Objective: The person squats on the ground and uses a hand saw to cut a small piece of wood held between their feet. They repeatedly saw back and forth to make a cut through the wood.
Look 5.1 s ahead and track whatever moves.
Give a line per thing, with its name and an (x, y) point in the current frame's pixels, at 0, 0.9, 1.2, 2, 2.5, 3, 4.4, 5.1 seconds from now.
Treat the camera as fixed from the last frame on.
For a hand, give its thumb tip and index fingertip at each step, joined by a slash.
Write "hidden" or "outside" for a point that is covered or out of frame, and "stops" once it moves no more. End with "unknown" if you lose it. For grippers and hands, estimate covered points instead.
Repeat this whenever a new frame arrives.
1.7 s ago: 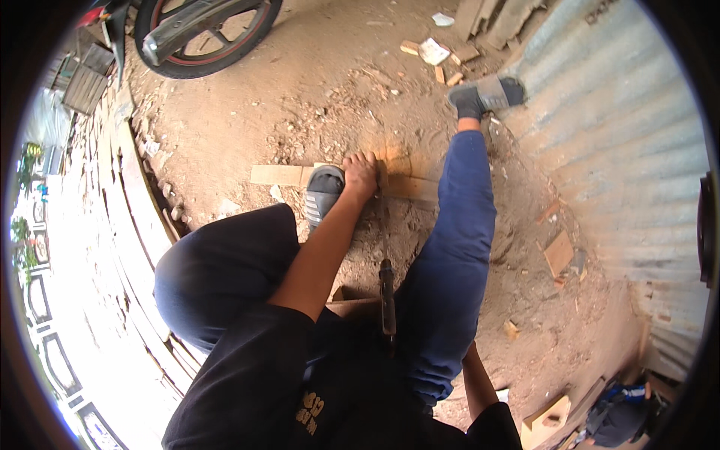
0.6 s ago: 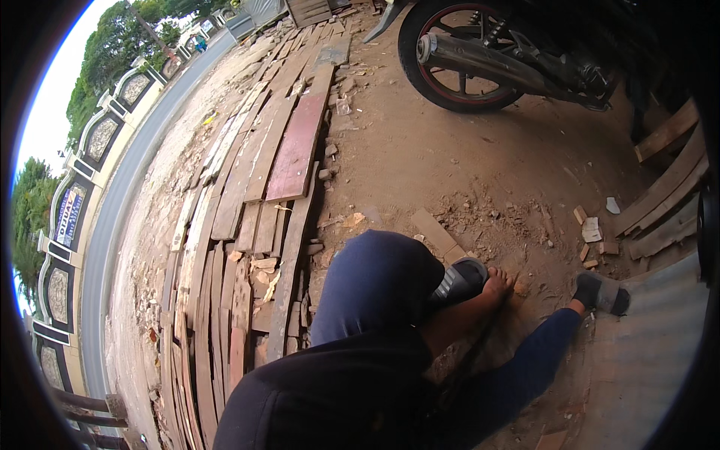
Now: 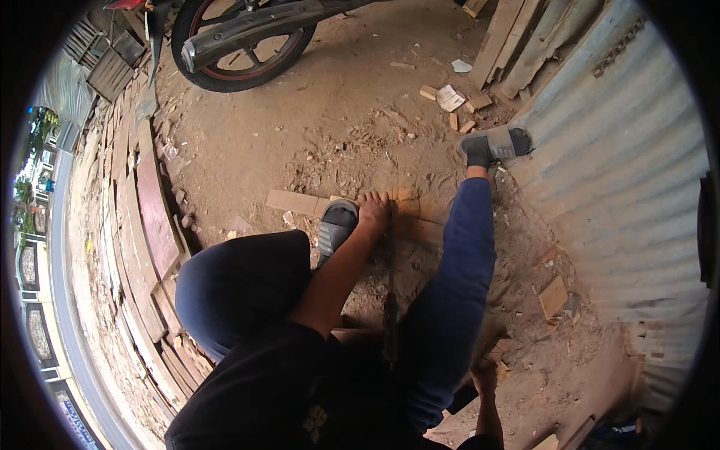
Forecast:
right hand: (468, 366)/(492, 360) (439, 390)/(471, 391) (433, 398)/(464, 401) (431, 391)/(457, 389) (432, 392)/(463, 391) (423, 380)/(446, 351) (390, 346)/(407, 322) (395, 352)/(416, 326)

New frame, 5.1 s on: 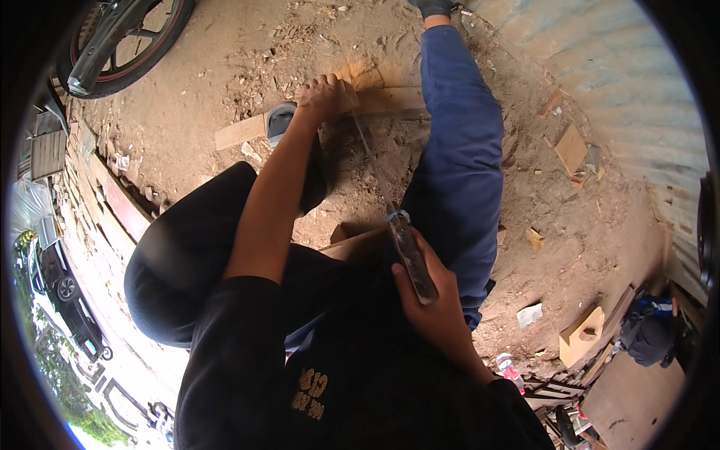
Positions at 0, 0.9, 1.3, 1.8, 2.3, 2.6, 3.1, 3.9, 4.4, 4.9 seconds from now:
hand saw with dark handle: (387, 200) (385, 169) (390, 193) (394, 193) (385, 165) (386, 163) (400, 206) (403, 205) (384, 169) (402, 216)
left hand: (338, 96)/(329, 82) (339, 91)/(329, 79) (338, 91)/(333, 80) (343, 88)/(334, 81) (344, 84)/(333, 77) stops
right hand: (399, 266)/(416, 225) (387, 237)/(398, 202) (392, 261)/(403, 223) (397, 262)/(404, 226) (391, 235)/(399, 197) (392, 232)/(401, 198) (407, 272)/(414, 234) (412, 273)/(421, 235) (393, 246)/(397, 214) (406, 290)/(427, 242)

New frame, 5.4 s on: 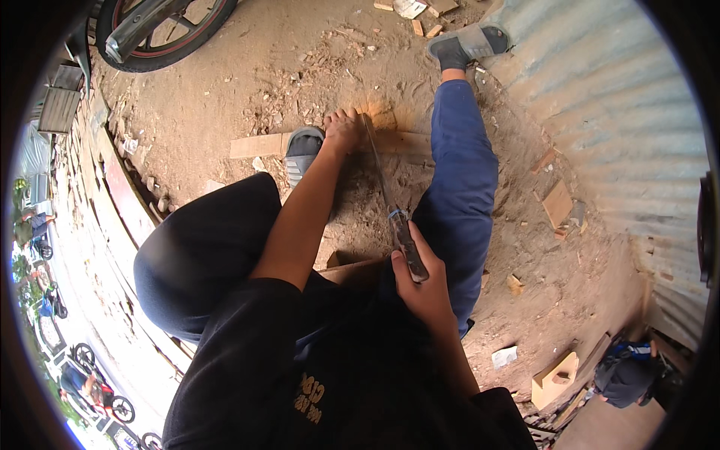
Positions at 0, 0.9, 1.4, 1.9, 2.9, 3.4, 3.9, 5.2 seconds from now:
hand saw with dark handle: (390, 200) (404, 243) (398, 199) (434, 202) (431, 201) (438, 191) (453, 177) (427, 184)
small wooden block: (360, 128) (360, 128) (360, 128) (360, 129) (367, 129) (388, 135) (385, 154) (363, 153)
left hand: (361, 124)/(350, 115) (341, 144)/(350, 135) (356, 139)/(356, 127) (348, 147)/(352, 116) (359, 146)/(362, 113) (397, 149)/(388, 137) (397, 166)/(385, 170) (364, 175)/(355, 128)
right hand: (396, 255)/(409, 222) (410, 296)/(428, 261) (397, 255)/(412, 226) (449, 274)/(459, 241) (445, 262)/(452, 234) (453, 251)/(458, 222) (468, 239)/(473, 208) (441, 243)/(447, 212)

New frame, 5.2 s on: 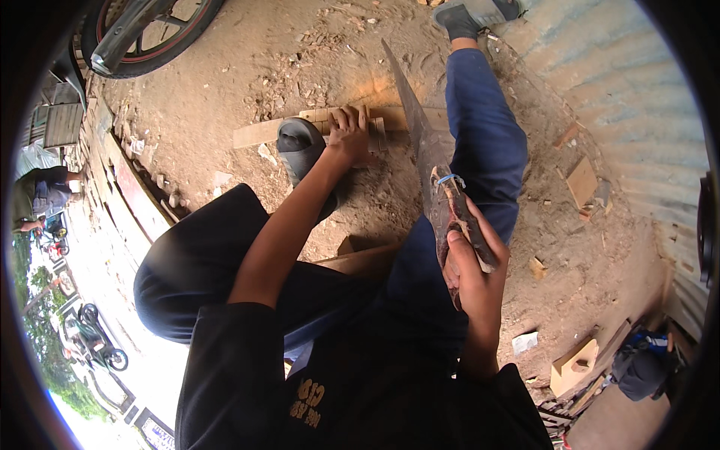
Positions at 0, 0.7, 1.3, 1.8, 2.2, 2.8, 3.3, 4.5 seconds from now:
hand saw with dark handle: (434, 166) (412, 196) (407, 235) (417, 244) (397, 201) (416, 243) (400, 201) (418, 224)
small wooden block: (369, 133) (364, 116) (368, 112) (369, 112) (368, 108) (368, 116) (370, 112) (375, 115)
left hand: (373, 155)/(360, 106) (362, 136)/(355, 102) (369, 127)/(357, 97) (379, 128)/(355, 96) (379, 128)/(355, 97) (364, 125)/(357, 97) (367, 125)/(356, 100) (369, 121)/(362, 98)
right hand: (452, 235)/(459, 197) (428, 263)/(439, 229) (417, 306)/(433, 265) (426, 316)/(445, 273) (408, 281)/(423, 241) (424, 301)/(439, 261) (405, 268)/(418, 230) (425, 284)/(436, 250)

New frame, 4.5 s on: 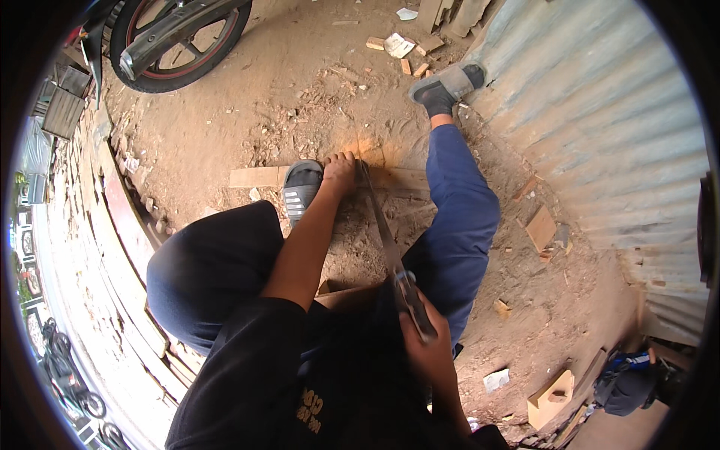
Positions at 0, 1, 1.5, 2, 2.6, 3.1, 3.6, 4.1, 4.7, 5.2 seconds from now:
hand saw with dark handle: (394, 259) (391, 259) (376, 249) (380, 243) (388, 265) (380, 246) (382, 247) (380, 249) (372, 250) (379, 248)
left hand: (351, 177)/(347, 156) (351, 183)/(351, 154) (350, 182)/(349, 158) (353, 180)/(348, 159) (351, 183)/(348, 156) (337, 146)/(328, 141) (338, 148)/(334, 154) (347, 140)/(343, 156) (344, 139)/(344, 155) (336, 191)/(347, 150)
right hand: (400, 308)/(409, 281) (398, 311)/(407, 284) (383, 301)/(388, 274) (386, 302)/(397, 271) (393, 323)/(405, 291) (388, 300)/(393, 270) (389, 303)/(401, 271) (385, 306)/(400, 275) (373, 307)/(391, 276) (379, 300)/(393, 271)

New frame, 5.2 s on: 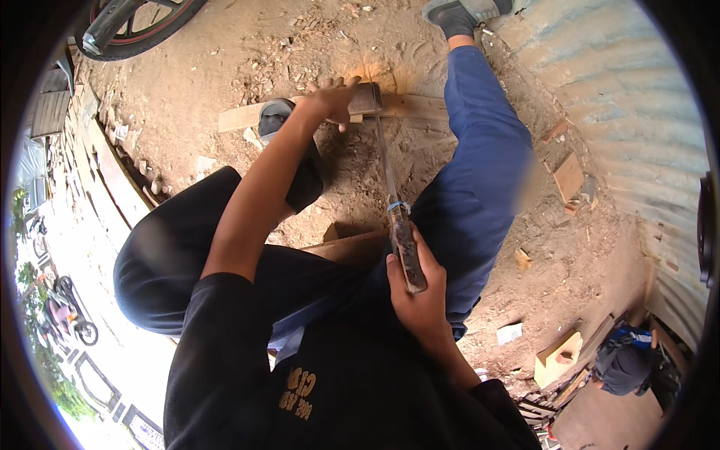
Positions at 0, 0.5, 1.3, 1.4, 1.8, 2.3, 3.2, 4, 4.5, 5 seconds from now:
hand saw with dark handle: (393, 193) (402, 181) (393, 189) (399, 184) (394, 179) (427, 211) (411, 207) (406, 202) (403, 197) (402, 196)
left hand: (341, 123)/(352, 77) (350, 109)/(346, 82) (357, 108)/(350, 82) (359, 109)/(354, 83) (352, 109)/(352, 85) (354, 110)/(349, 82) (351, 115)/(350, 81) (358, 116)/(363, 82) (358, 107)/(353, 79) (359, 117)/(351, 81)
right hand: (393, 258)/(410, 222) (405, 244)/(420, 210) (395, 249)/(412, 214) (409, 249)/(423, 214) (400, 241)/(419, 206) (436, 288)/(454, 245) (419, 280)/(438, 239) (411, 272)/(431, 230) (408, 265)/(431, 223) (409, 266)/(429, 223)

